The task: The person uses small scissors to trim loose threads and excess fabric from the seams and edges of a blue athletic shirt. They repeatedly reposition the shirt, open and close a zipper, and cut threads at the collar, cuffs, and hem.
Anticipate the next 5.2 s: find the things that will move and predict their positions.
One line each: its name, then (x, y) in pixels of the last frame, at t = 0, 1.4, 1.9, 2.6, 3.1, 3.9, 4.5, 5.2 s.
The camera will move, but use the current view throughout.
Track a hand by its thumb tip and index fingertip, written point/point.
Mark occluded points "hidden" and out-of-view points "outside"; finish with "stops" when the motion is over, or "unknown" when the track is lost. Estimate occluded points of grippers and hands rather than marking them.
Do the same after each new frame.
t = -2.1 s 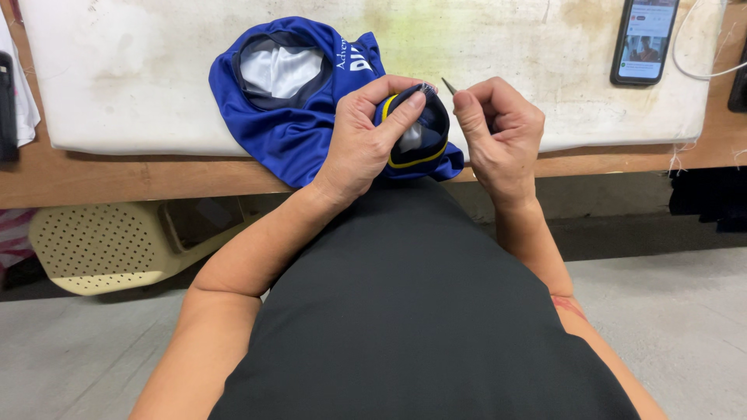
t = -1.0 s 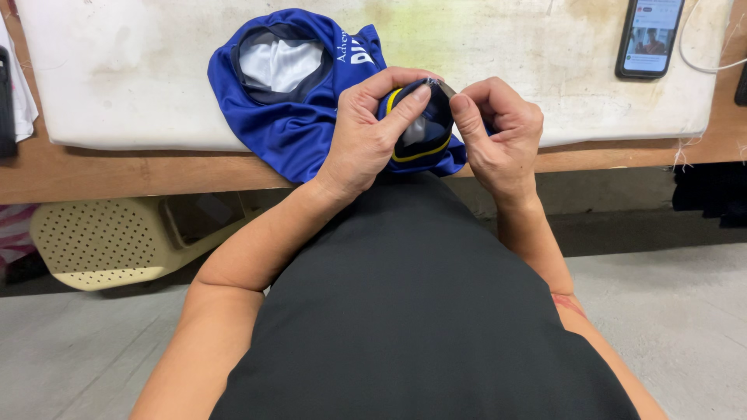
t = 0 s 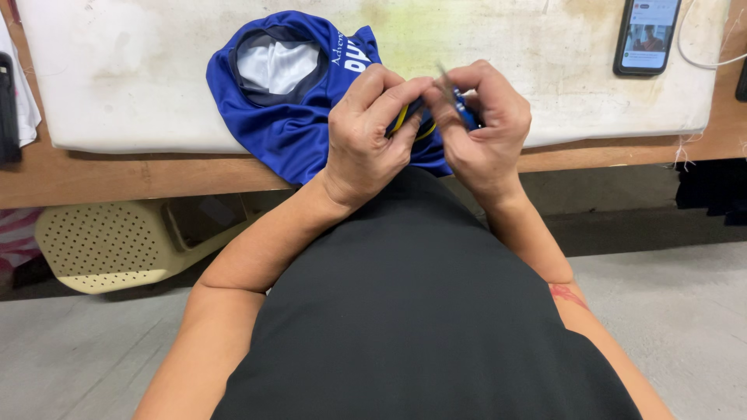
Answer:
blue-handled thread snips: (458, 100) (456, 108) (457, 101) (458, 90) (460, 97) (492, 77) (526, 50) (495, 77)
left hand: (420, 108)/(427, 78) (411, 91)/(428, 93) (411, 90)/(428, 90) (417, 100)/(437, 88) (409, 110)/(421, 68) (432, 95)/(430, 85) (394, 102)/(381, 96) (386, 78)/(438, 86)
right hand: (436, 91)/(448, 90) (435, 103)/(460, 110) (436, 96)/(454, 104) (442, 86)/(450, 86) (439, 84)/(447, 93) (489, 82)/(473, 81) (501, 45)/(496, 59) (475, 73)/(475, 85)

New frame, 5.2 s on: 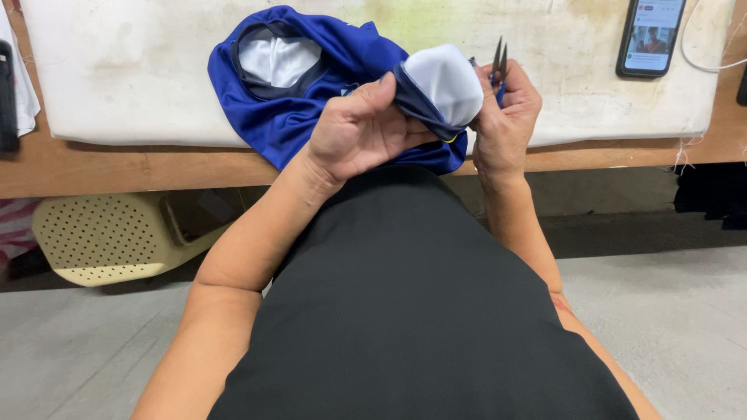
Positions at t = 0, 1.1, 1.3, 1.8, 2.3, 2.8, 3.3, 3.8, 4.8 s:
blue athletic shirt: (321, 91) (397, 91) (394, 96) (396, 115) stops
blue-handled thread snips: (497, 77) (426, 28) (487, 20) (510, 48) (515, 54) (462, 91) (468, 48) (448, 87) (465, 59)
left hand: (390, 75)/(441, 84) outside (352, 12)/(361, 19) (372, 86)/(378, 94) (384, 80)/(391, 72) (400, 86)/(410, 83) (414, 94)/(418, 90) (414, 87)/(421, 85) (393, 92)/(400, 64)
right hand: (478, 72)/(477, 85) (407, 19)/(415, 18) (473, 37)/(472, 38) (498, 57)/(494, 69) (507, 63)/(499, 62) (417, 76)/(434, 65) (434, 57)/(437, 69) (433, 84)/(451, 94) (428, 62)/(435, 75)

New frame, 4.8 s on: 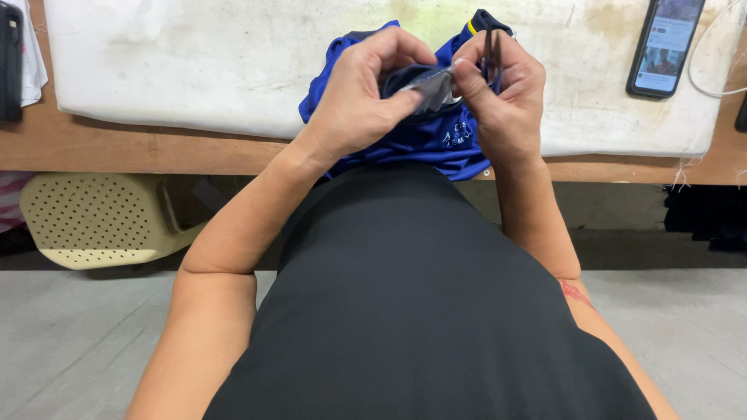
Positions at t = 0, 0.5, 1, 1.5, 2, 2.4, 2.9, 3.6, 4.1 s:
blue athletic shirt: (414, 117) (414, 113) (412, 112) (375, 66) (397, 87) (390, 84) (394, 79) (400, 92) (384, 87)
blue-handled thread snips: (491, 61) (570, 22) (468, 50) (629, 3) (538, 64) (530, 69) outside (536, 37) (468, 78)
left hand: (416, 88)/(426, 61) (382, 75)/(382, 74) (394, 80)/(406, 84) unknown
right hand: (454, 60)/(459, 75) (538, 14)/(531, 33) (457, 71)/(463, 37) outside (511, 64)/(509, 80) (500, 65)/(494, 65) (510, 21)/(510, 33) (521, 42)/(498, 55) (453, 78)/(445, 71)

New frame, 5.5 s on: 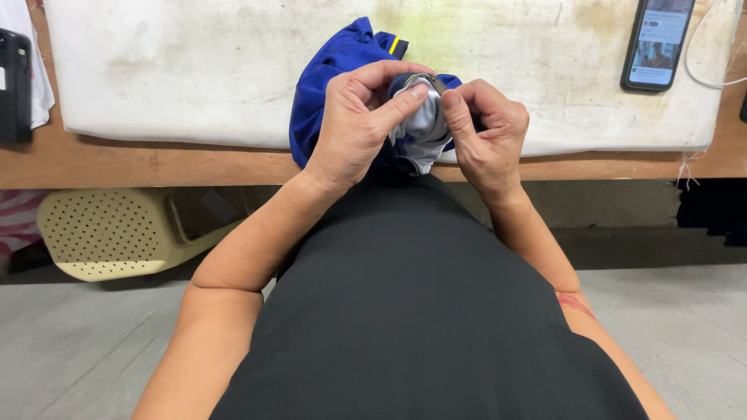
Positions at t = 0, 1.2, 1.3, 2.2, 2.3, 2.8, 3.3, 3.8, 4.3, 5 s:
blue-handled thread snips: (446, 93) (444, 89) (443, 88) (451, 92) (449, 92) (461, 65) (517, 24) (539, 16) (503, 46) (472, 85)
left hand: (422, 90)/(431, 76) (417, 89)/(426, 73) (417, 89)/(427, 73) (418, 83)/(428, 72) (416, 83)/(426, 72) (417, 85)/(428, 73) (358, 93)/(352, 59) (367, 105)/(360, 84) (439, 74)/(440, 53) (432, 76)/(428, 56)
right hand: (446, 94)/(445, 112) (435, 92)/(441, 100) (437, 92)/(440, 100) (433, 89)/(453, 97) (430, 90)/(452, 94) (457, 77)/(452, 88) (475, 13)/(481, 26) (485, 22)/(497, 15) (480, 54)/(472, 45) (451, 76)/(454, 78)

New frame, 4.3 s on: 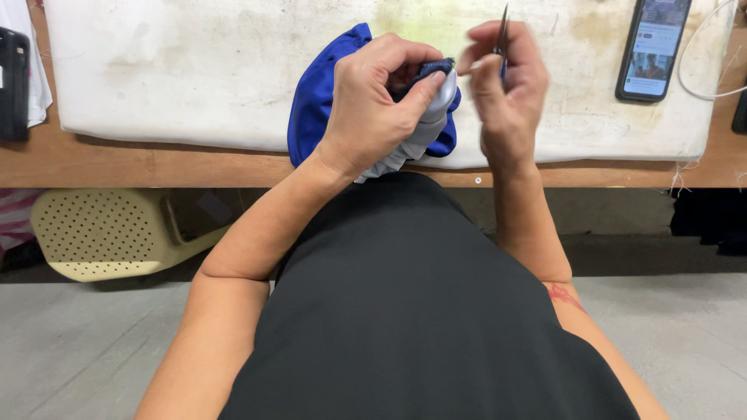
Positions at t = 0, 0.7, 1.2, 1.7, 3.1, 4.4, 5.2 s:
blue athletic shirt: (379, 99) (375, 98) (381, 97) (383, 98) (386, 91) (394, 88) (402, 82)
blue-handled thread snips: (502, 49) (471, 87) (462, 86) (464, 89) hidden (495, 34) (534, 37)
left hand: (440, 75)/(440, 55) (432, 78)/(429, 57) (431, 72)/(425, 64) (434, 73)/(426, 61) (369, 109)/(338, 91) (353, 79)/(348, 47) (361, 100)/(334, 33)
right hand: (479, 57)/(472, 48) (451, 78)/(454, 80) (442, 84)/(446, 82) (442, 88)/(448, 85) outside/(469, 5) (479, 46)/(473, 48) (515, 25)/(508, 26)

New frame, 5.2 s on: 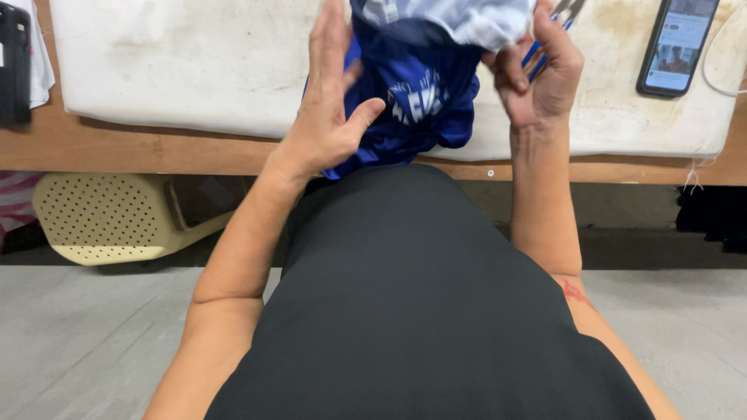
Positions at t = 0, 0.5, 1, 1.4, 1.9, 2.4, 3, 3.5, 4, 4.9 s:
blue athletic shirt: (414, 76) (386, 75) (438, 54) (474, 65) (480, 53) (459, 52) (434, 61) (433, 58) (420, 72) (431, 72)
blue-handled thread snips: (553, 33) (489, 81) (551, 50) (398, 90) (467, 72) (485, 143) (498, 140) (455, 127) (512, 107) (558, 113)
left hand: (374, 94)/(349, 24) (316, 51)/(329, 36) (322, 70)/(318, 41) (357, 68)/(360, 65) (385, 95)/(385, 47) (303, 46)/(319, 15) (357, 87)/(373, 86) (401, 74)/(392, 75) (377, 13)/(380, 18) (353, 98)/(385, 52)
right hand: (535, 19)/(526, 20) (477, 79)/(477, 66) (527, 36)/(536, 41) (374, 100)/(384, 76) (439, 88)/(432, 105) (457, 149)/(480, 119) (479, 136)/(485, 118) (450, 135)/(460, 120) (489, 141)/(470, 92) (524, 152)/(521, 69)

